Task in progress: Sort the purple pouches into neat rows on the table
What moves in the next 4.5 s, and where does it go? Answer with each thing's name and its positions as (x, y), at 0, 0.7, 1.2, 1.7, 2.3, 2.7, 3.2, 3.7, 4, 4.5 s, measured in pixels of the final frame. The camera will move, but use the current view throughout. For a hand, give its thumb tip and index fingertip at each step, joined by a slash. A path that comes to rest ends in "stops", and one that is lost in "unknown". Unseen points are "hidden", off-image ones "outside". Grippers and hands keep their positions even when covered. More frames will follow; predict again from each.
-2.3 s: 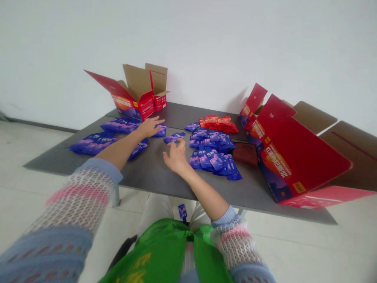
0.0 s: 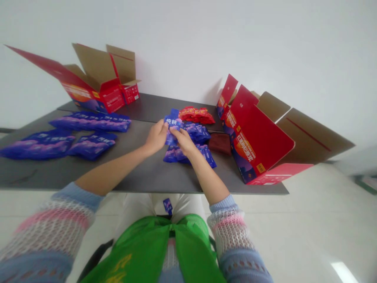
purple pouch stack: (173, 127) (188, 144) (186, 151) (186, 148) (181, 141) (188, 142) (187, 145) (188, 144) (185, 147) (196, 141)
left hand: (166, 123)/(167, 129) (172, 138)/(171, 141) (177, 144)/(174, 145) (177, 145)/(175, 143) (174, 139)/(170, 138) (173, 140)/(170, 143) (173, 153)/(164, 136) (174, 135)/(172, 144) (179, 140)/(180, 147) (181, 148)/(173, 145)
right hand: (170, 127)/(168, 129) (185, 142)/(193, 139) (182, 153)/(193, 145) (187, 149)/(196, 144) (174, 144)/(180, 137) (182, 142)/(188, 138) (180, 144)/(185, 142) (180, 140)/(186, 140) (177, 144)/(183, 143) (191, 137)/(199, 136)

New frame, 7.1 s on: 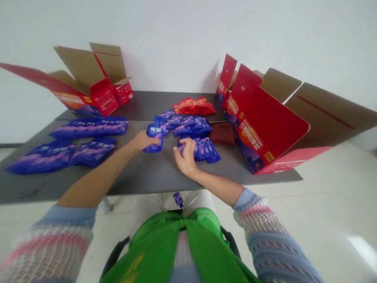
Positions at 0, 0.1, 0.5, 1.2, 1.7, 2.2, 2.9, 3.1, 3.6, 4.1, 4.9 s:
purple pouch stack: (156, 135) (143, 129) (132, 124) (139, 126) (138, 127) (137, 125) (136, 125) stops
purple pouch stack: (167, 115) (167, 115) (167, 115) (167, 115) (167, 115) (167, 115) (167, 115) (167, 115) (167, 115) (167, 116) (167, 100)
left hand: (159, 143)/(156, 138) (149, 135)/(145, 133) (139, 124)/(132, 125) (141, 127)/(141, 120) (143, 127)/(143, 124) (141, 129)/(142, 122) (140, 129)/(138, 122) (141, 130)/(140, 122) (138, 128)/(140, 126) (162, 110)/(155, 109) (164, 104)/(166, 110)
right hand: (174, 150)/(178, 143) (172, 153)/(174, 146) (174, 153)/(173, 145) (177, 152)/(175, 143) (180, 150)/(177, 141) (179, 150)/(176, 141) (177, 151)/(176, 141) (178, 150)/(176, 140) (178, 151)/(177, 140) (182, 148)/(181, 137) (182, 143)/(187, 132)

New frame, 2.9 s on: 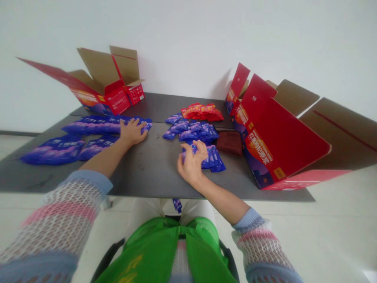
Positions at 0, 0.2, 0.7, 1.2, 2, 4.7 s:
purple pouch stack: (174, 119) (174, 119) (174, 119) (174, 119) (176, 104) (190, 152)
purple pouch: (169, 134) (169, 134) (169, 134) (169, 134) (169, 134) (178, 127)
left hand: (146, 130)/(145, 123) (147, 130)/(147, 123) (144, 129)/(147, 127) (170, 113)/(163, 111) (172, 107)/(173, 113) (181, 124)/(178, 125)
right hand: (182, 155)/(181, 145) (182, 155)/(182, 145) (182, 156)/(183, 145) (187, 154)/(187, 142) (187, 148)/(193, 138) (184, 144)/(189, 145)

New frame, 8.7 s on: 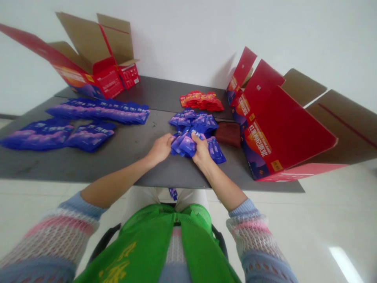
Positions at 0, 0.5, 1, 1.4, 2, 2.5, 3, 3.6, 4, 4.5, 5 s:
purple pouch stack: (187, 143) (182, 149) (179, 145) (176, 143) (172, 144) (169, 137) (162, 130) (155, 122) (151, 117) (158, 120) (158, 118)
left hand: (172, 138)/(171, 144) (174, 137)/(178, 141) (180, 167)/(179, 146) (179, 164)/(178, 147) (182, 154)/(178, 138) (178, 149)/(174, 138) unknown
right hand: (192, 132)/(197, 132) (183, 138)/(196, 132) (167, 152)/(191, 126) (166, 150)/(178, 138) (163, 154)/(177, 140) (167, 145)/(182, 130) (175, 147)/(179, 137) (179, 146)/(183, 135) (181, 145)/(186, 133) (181, 145)/(186, 133) (178, 147)/(182, 135)

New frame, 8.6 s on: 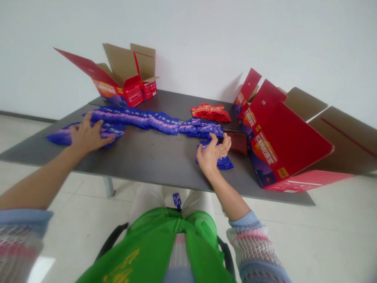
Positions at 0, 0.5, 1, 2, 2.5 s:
bunch of purple pouches: (219, 158) (219, 158) (219, 158) (212, 153) (213, 154)
left hand: (116, 134)/(102, 121) (120, 137)/(115, 128) (116, 141)/(116, 120) (193, 151)/(202, 152) (192, 147)/(196, 147)
right hand: (203, 147)/(211, 135) (207, 144)/(217, 133) (230, 151)/(237, 145) (201, 153)/(217, 147) (221, 149)/(220, 151)

